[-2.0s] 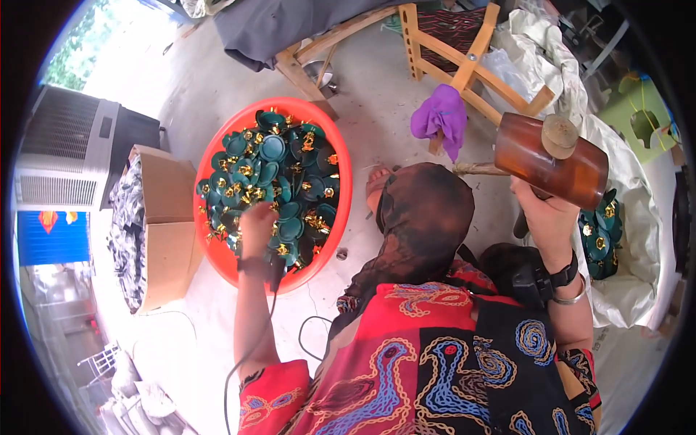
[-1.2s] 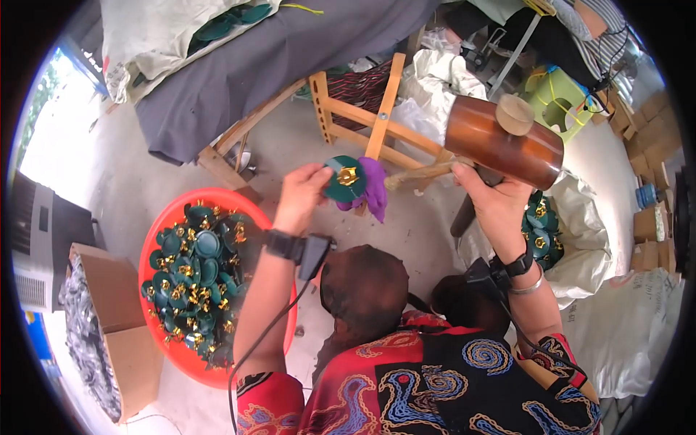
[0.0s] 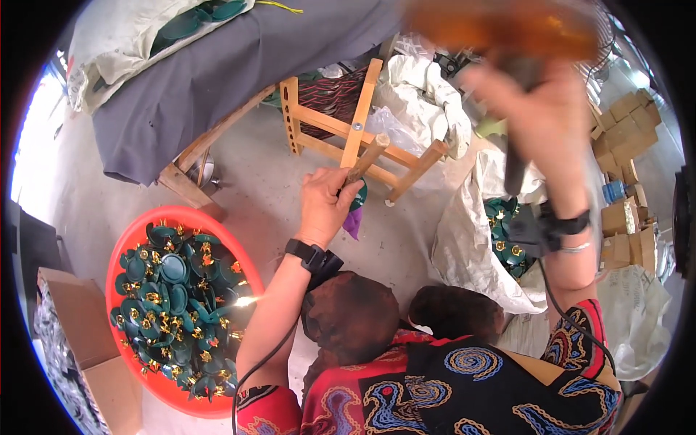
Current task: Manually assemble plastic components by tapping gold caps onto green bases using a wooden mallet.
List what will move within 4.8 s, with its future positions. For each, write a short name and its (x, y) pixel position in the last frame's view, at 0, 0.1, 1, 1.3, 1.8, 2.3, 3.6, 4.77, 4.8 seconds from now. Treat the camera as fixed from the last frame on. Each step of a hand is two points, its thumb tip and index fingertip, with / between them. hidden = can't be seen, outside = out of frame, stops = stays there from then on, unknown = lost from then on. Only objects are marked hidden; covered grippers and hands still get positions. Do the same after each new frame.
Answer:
brown wooden mallet: (502, 30) (603, 42) (447, 265) (473, 266) (462, 240) (497, 169) (426, 79) (478, 256) (491, 254)
wooden punch stick: (364, 161) (367, 159) hidden hidden (399, 262) (409, 203) (350, 158) (430, 241) (432, 244)
green base with gold cap: (357, 195) (360, 193) (408, 165) hidden hidden hidden hidden hidden hidden
green base with gold cap: hidden hidden hidden hidden hidden (323, 204) (350, 197) hidden hidden
left hand: (358, 186)/(354, 176) (360, 185)/(356, 175) (405, 161)/(403, 138) (379, 139)/(373, 114) (230, 333)/(221, 328) (305, 203)/(309, 205) (351, 185)/(344, 178) (302, 168)/(293, 140) (278, 177)/(269, 153)
right hand: (470, 70)/(487, 65) (523, 58)/(534, 59) (425, 284)/(432, 258) (444, 282)/(452, 266) (434, 263)/(439, 240) (447, 193)/(456, 170) (436, 123)/(447, 115) (452, 276)/(463, 245) (461, 275)/(469, 242)

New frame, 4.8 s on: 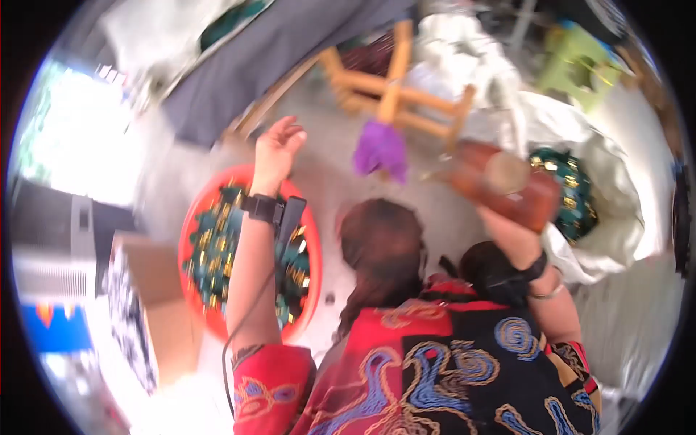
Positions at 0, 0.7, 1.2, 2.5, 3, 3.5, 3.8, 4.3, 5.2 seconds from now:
brown wooden mallet: (505, 185) (480, 165) (462, 47) outside (337, 70) (435, 209) (429, 199) (460, 169) (447, 84)
wooden punch stick: (437, 175) (412, 185) (385, 106) (371, 109) (357, 115) (373, 140) (383, 156) (400, 184) (380, 133)
green base with gold cap: hidden hidden (360, 132) (371, 138) (373, 136) (469, 87) hidden hidden hidden
left hand: (302, 135)/(295, 118) (293, 245)/(285, 238) (356, 138)/(350, 116) (372, 133)/(367, 121) (369, 134)/(364, 124) (432, 80)/(429, 44) (341, 122)/(338, 99) (271, 267)/(263, 258) (330, 144)/(330, 135)
right hand: (472, 207)/(478, 173) (450, 189)/(455, 162) (421, 82)/(432, 47) outside (360, 97)/(351, 78) (422, 207)/(426, 176) (424, 214)/(430, 180) (442, 190)/(452, 157) (414, 117)/(417, 98)

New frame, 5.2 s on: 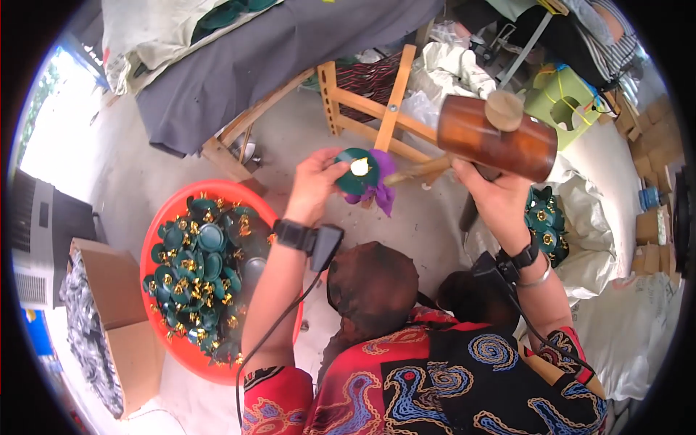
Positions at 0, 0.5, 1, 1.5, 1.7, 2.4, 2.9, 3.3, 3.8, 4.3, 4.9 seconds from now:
brown wooden mallet: (497, 137) (417, 91) (557, 9) (395, 91) (429, 109) (449, 240) (476, 214) (481, 211) (516, 163) (425, 96) (600, 16)
wooden punch stick: (419, 170) (390, 139) (394, 135) (383, 144) (384, 152) (400, 200) (410, 233) (416, 231) (433, 183) (390, 138) (397, 135)
green base with gold cap: (357, 171) (377, 164) (392, 163) (390, 163) (393, 162) hidden hidden hidden hidden hidden hidden
green base with gold cap: hidden hidden hidden hidden hidden hidden hidden hidden (351, 166) (384, 160) (390, 165)
left hand: (344, 165)/(343, 154) (367, 156)/(361, 149) (388, 158)/(386, 149) (386, 157)/(383, 149) (384, 157)/(381, 148) (294, 179)/(289, 165) (271, 278)/(264, 271) (278, 269)/(270, 262) (338, 174)/(341, 154) (380, 166)/(378, 135) (386, 161)/(381, 151)
right hand: (457, 162)/(464, 143) (416, 121)/(413, 102) (497, 36)/(511, 40) (412, 132)/(405, 104) (428, 152)/(428, 126) (448, 259)/(461, 226) (454, 236)/(462, 208) (457, 235)/(462, 210) (470, 181)/(477, 164) (417, 123)/(415, 104) (521, 62)/(536, 37)

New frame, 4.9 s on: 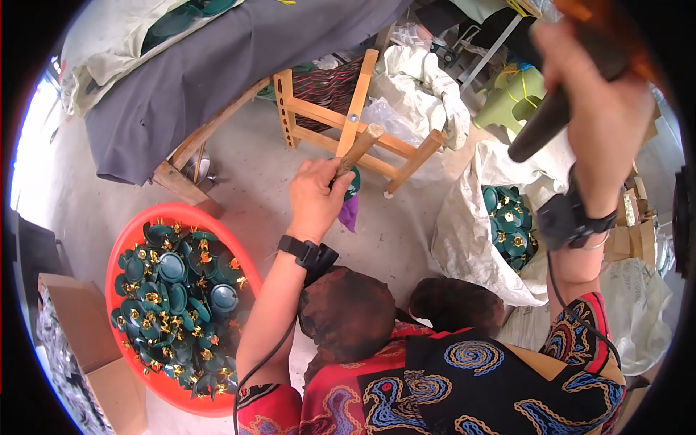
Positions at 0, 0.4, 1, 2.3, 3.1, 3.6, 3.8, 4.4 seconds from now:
brown wooden mallet: (598, 33) (376, 87) (458, 269) (459, 229) (447, 116) (369, 104) (365, 99) (420, 52)
wooden punch stick: (358, 150) (353, 156) hidden (386, 246) (370, 167) (345, 161) (346, 156) (349, 145)
green base with gold cap: (351, 183) (347, 183) (472, 130) hidden hidden hidden hidden hidden
green base with gold cap: hidden hidden hidden hidden (330, 180) (338, 179) (350, 183) (350, 180)
left hand: (347, 179)/(341, 168) (346, 178)/(341, 170) (433, 127)/(433, 102) (241, 302)/(219, 281) (322, 176)/(325, 168) (335, 170)/(323, 150) (348, 175)/(340, 164) (347, 174)/(338, 169)
right hand: (504, 76)/(520, 47) (388, 136)/(382, 104) (439, 295)/(443, 242) (428, 253)/(435, 224) (407, 150)/(417, 121) (369, 137)/(364, 120) (372, 137)/(378, 120) (408, 117)/(400, 88)

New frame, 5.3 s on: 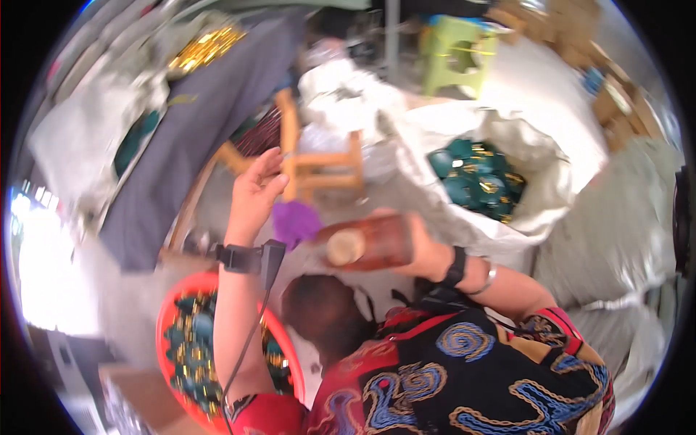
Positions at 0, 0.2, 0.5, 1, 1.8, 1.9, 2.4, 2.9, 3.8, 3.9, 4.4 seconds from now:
brown wooden mallet: (364, 244) (405, 217) (382, 210) (387, 203) (264, 152) (261, 150) outside (244, 154) (356, 233) (375, 224) (387, 205)
wooden punch stick: (336, 231) (350, 246) (339, 254) (345, 249) (265, 195) (265, 194) (287, 174) (278, 187) (314, 224) (318, 229) (339, 249)
left hand: (286, 178)/(278, 150) (225, 272)/(221, 263) (267, 342)/(260, 335) (263, 330)/(263, 331) (284, 213)/(277, 205) (280, 209)/(268, 199) (294, 199)/(288, 195) (297, 202)/(290, 194) (239, 298)/(236, 291) (243, 330)/(241, 325) (282, 358)/(274, 347)
right hand: (368, 263)/(365, 230) (388, 244)/(383, 212) (374, 237)/(367, 212) (377, 230)/(371, 205) (277, 170)/(264, 161) (276, 171)/(263, 163) (275, 68)/(301, 56) (272, 174)/(266, 161) (363, 254)/(358, 220) (373, 250)/(365, 211) (373, 235)/(368, 211)

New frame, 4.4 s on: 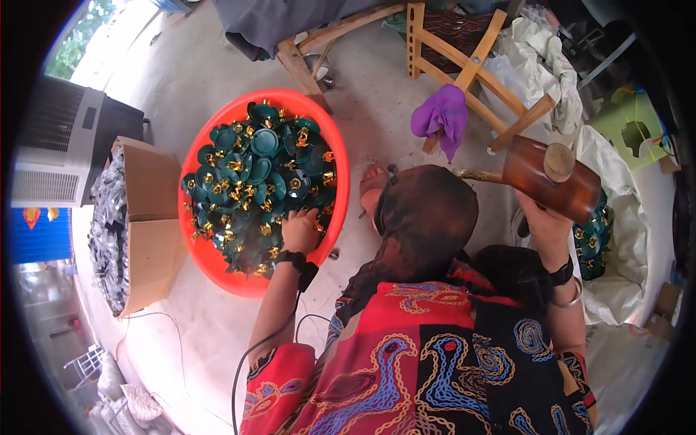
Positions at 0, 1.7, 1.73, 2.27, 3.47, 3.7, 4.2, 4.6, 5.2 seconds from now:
brown wooden mallet: (550, 179) (582, 92) (580, 83) (498, 36) (554, 133) (519, 204) (553, 186) (548, 183) (591, 120)
wooden punch stick: (480, 175) (495, 95) (496, 88) (472, 79) hidden hidden (491, 165) (482, 169) (507, 115)
green base with gold cap: hidden (453, 98) (457, 100) (468, 104) (458, 93) (598, 142) hidden hidden hidden
left hand: (312, 228)/(314, 212) (449, 101)/(450, 71) (455, 102)/(457, 71) (466, 102)/(466, 77) (463, 91)/(470, 79) (563, 95)/(566, 65) (300, 192)/(298, 183) (324, 198)/(324, 187) (370, 112)/(367, 100)
right hand: (519, 191)/(532, 169) (537, 106)/(550, 83) (536, 98)/(549, 75) (493, 62)/(492, 45) (525, 131)/(534, 101) (502, 210)/(520, 183) (528, 197)/(542, 176) (520, 194)/(535, 169) (546, 129)/(560, 107)

